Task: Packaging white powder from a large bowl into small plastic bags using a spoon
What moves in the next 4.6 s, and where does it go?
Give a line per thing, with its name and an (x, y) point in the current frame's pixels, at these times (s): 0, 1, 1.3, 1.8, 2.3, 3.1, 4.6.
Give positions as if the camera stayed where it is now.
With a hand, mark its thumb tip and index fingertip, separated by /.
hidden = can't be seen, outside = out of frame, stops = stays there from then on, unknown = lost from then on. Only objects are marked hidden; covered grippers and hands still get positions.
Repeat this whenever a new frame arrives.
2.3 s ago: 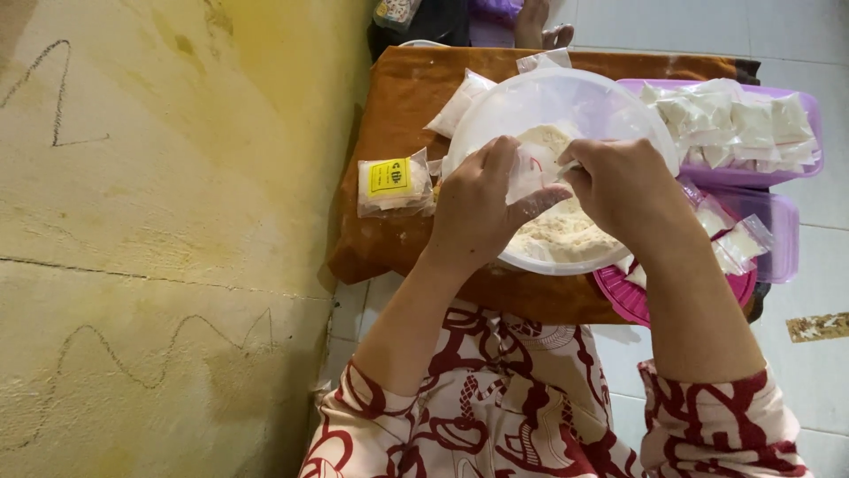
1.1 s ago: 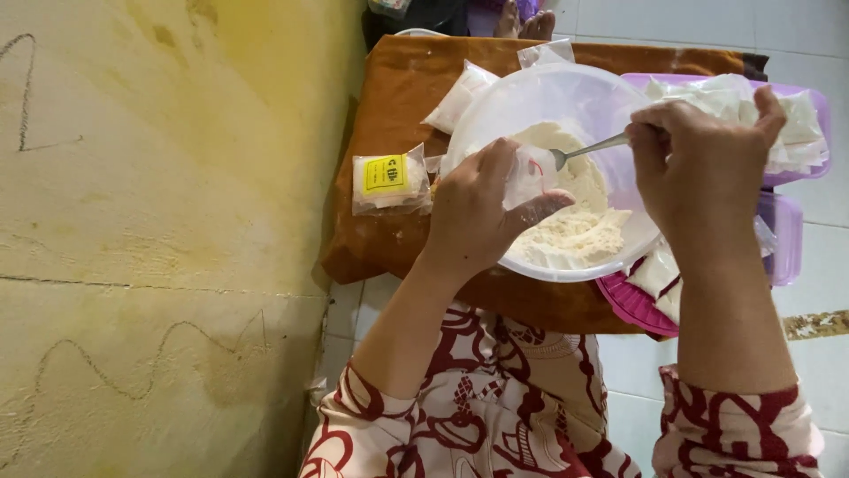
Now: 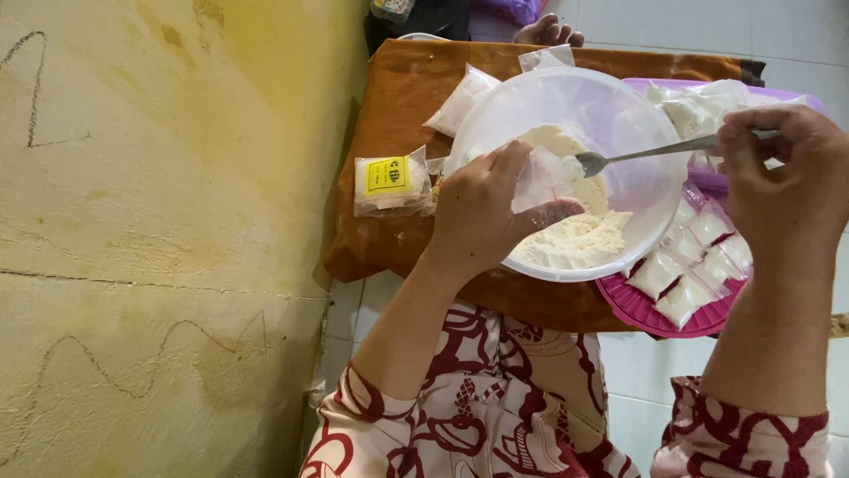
long metal spoon: (663, 150) (636, 182) (632, 203) (593, 144) (589, 151) (602, 142) (663, 186)
right hand: (728, 131)/(736, 125) (738, 163)/(749, 191) (713, 231)/(721, 234) (638, 123)/(633, 117) (616, 139)/(614, 135) (644, 125)/(643, 119) (799, 238)/(801, 238)

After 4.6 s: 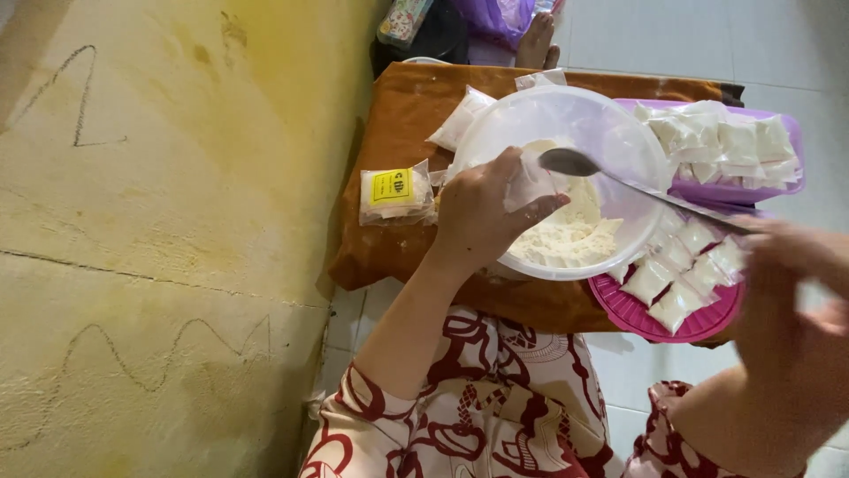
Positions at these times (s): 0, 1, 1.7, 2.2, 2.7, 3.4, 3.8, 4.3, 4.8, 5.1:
long metal spoon: (643, 191) (574, 165) (576, 164) (669, 129) (686, 155) (738, 130) (585, 155) (584, 162) (590, 162) (593, 158)
small clear zip bag with red strip: (532, 182) (520, 159) (513, 155) (544, 165) (552, 174) (537, 154) (520, 148) stops
left hand: (565, 200)/(522, 169) (568, 203)/(536, 149) (553, 180)/(531, 154) (579, 198)/(543, 149) (580, 211)/(545, 150) (573, 175)/(534, 161) (564, 173)/(519, 154) (563, 171)/(523, 132) (566, 174)/(520, 121) (567, 174)/(518, 121)
right hand: (764, 236)/(766, 235) (598, 158)/(594, 144) (601, 153)/(601, 141) (775, 122)/(776, 104) (831, 139)/(813, 123) (818, 252)/(822, 239) (611, 135)/(609, 135) (603, 146)/(596, 147) (606, 153)/(605, 149) (617, 153)/(618, 134)

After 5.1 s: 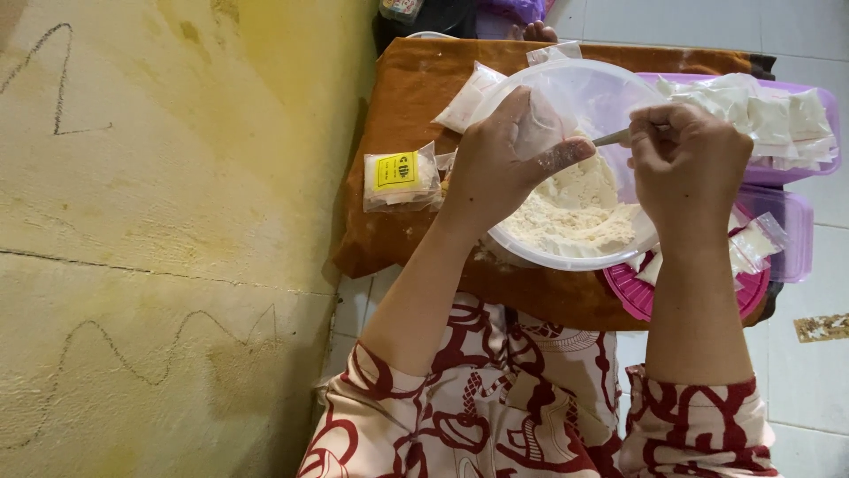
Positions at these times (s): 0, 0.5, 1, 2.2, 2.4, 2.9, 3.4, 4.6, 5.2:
long metal spoon: (612, 138) (613, 140) (613, 139) (708, 121) (634, 162) (692, 104) (598, 135) (599, 140) (592, 140)
small clear zip bag with red strip: (539, 129) (539, 129) (540, 131) (566, 145) (557, 148) (541, 126) (534, 117) stops
left hand: (587, 154)/(532, 97) (587, 154)/(535, 101) (589, 154)/(542, 115) (600, 187)/(565, 115) (599, 187)/(567, 126) (588, 145)/(554, 118) (583, 142)/(552, 109) (576, 139)/(542, 108) (577, 140)/(544, 106)
right hand: (638, 132)/(640, 111) (643, 128)/(641, 115) (641, 124)/(643, 114) outside/(827, 90) (722, 145)/(728, 164) (751, 110)/(757, 95) (619, 126)/(617, 120) (631, 135)/(627, 120) (611, 135)/(611, 124)

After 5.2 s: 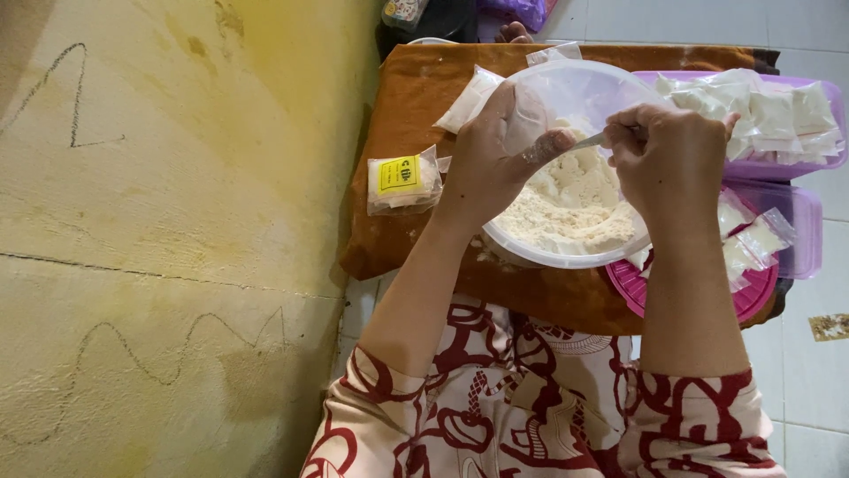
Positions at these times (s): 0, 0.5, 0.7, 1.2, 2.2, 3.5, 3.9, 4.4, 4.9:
long metal spoon: (590, 141) (597, 136) (614, 129) (713, 100) (623, 110) (588, 134) (594, 133) (649, 99) (703, 105)
small clear zip bag with red strip: (525, 121) (527, 122) (528, 126) (550, 141) (513, 116) (524, 132) (522, 131) (542, 132) (550, 142)
left hand: (569, 141)/(538, 108) (569, 141)/(536, 120) (571, 143)/(537, 111) (588, 175)/(545, 105) (552, 128)/(526, 110) (570, 157)/(529, 128) (569, 155)/(530, 123) (579, 164)/(536, 104) (580, 169)/(540, 113)
right hand: (609, 135)/(608, 125) (628, 126)/(630, 110) (656, 120)/(657, 102) outside/(841, 73) (681, 93)/(675, 79) (614, 132)/(610, 117) (624, 125)/(624, 111) (742, 91)/(739, 73) outside

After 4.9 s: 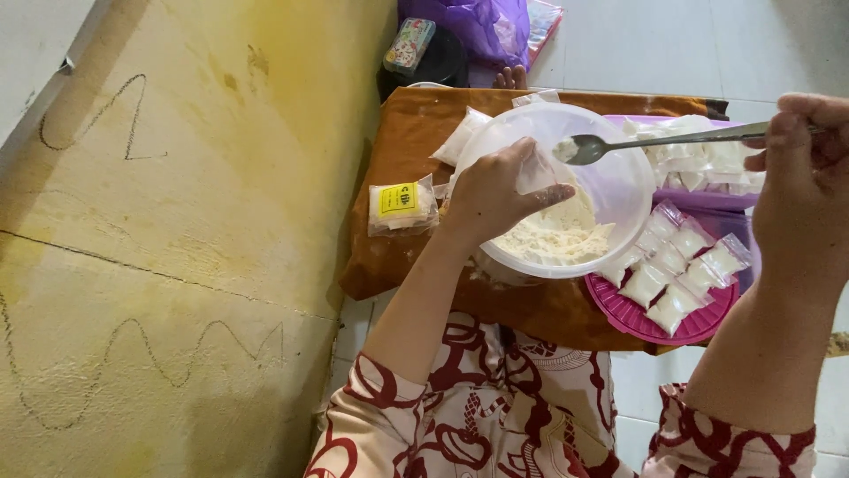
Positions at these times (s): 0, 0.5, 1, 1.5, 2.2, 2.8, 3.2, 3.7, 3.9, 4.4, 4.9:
long metal spoon: (670, 139) (602, 180) (572, 164) (571, 161) (569, 160) (638, 140) (692, 142) (613, 175) (616, 173) (600, 154) (572, 163)
small clear zip bag with red strip: (541, 170) (529, 173) (516, 154) (521, 154) (519, 156) (532, 162) (543, 177) (540, 178) (537, 175) (518, 152) (514, 150)
left hand: (569, 193)/(531, 145) (565, 188)/(530, 165) (542, 158)/(521, 144) (550, 168)/(526, 150) (560, 183)/(522, 136) (564, 183)/(523, 138) (571, 204)/(532, 149) (570, 207)/(536, 164) (572, 202)/(537, 171) (553, 164)/(525, 140) (552, 170)/(524, 143)
right hand: (785, 115)/(791, 108) (673, 170)/(676, 196) (607, 143)/(603, 139) (585, 151)/(584, 146) (591, 151)/(591, 147) (728, 132)/(728, 117) (825, 125)/(797, 134) (677, 166)/(696, 162) (695, 167)/(705, 178) (651, 139)/(650, 127) (590, 157)/(589, 148)

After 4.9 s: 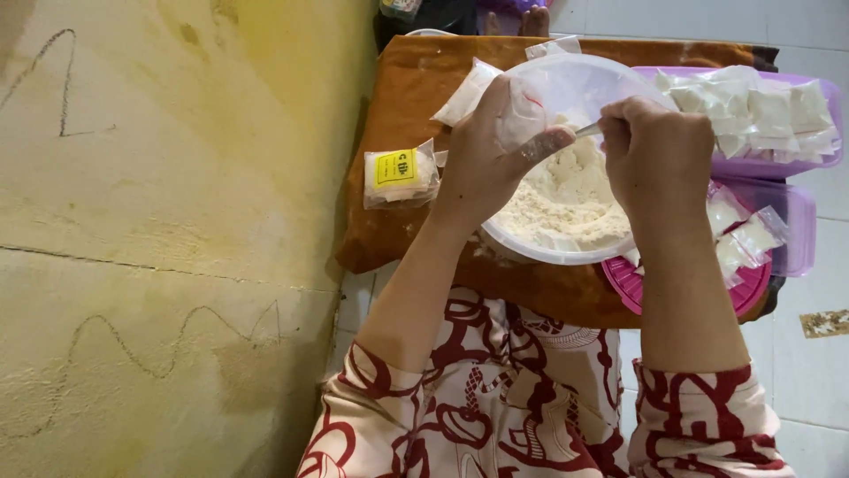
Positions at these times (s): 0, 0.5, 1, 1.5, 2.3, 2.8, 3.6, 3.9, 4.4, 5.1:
long metal spoon: (589, 129) (591, 130) (585, 131) (587, 132) (586, 132) (583, 136) (586, 133) (595, 121) (724, 104) (692, 134)
small clear zip bag with red strip: (521, 117) (524, 119) (523, 120) (525, 122) (524, 122) (522, 124) (520, 127) (525, 128) (548, 139) (556, 148)
left hand: (567, 141)/(533, 107) (572, 144)/(535, 112) (572, 146)/(536, 111) (570, 147)/(536, 112) (571, 147)/(535, 111) (568, 146)/(532, 118) (568, 144)/(537, 125) (569, 149)/(538, 119) (588, 173)/(544, 111) (587, 186)/(542, 120)
right hand: (611, 121)/(610, 111) (605, 133)/(609, 115) (599, 134)/(599, 120) (602, 127)/(603, 120) (603, 130)/(604, 115) (590, 134)/(594, 129) (606, 131)/(610, 114) (637, 112)/(633, 100) (848, 111)/(826, 116) (815, 115)/(829, 103)

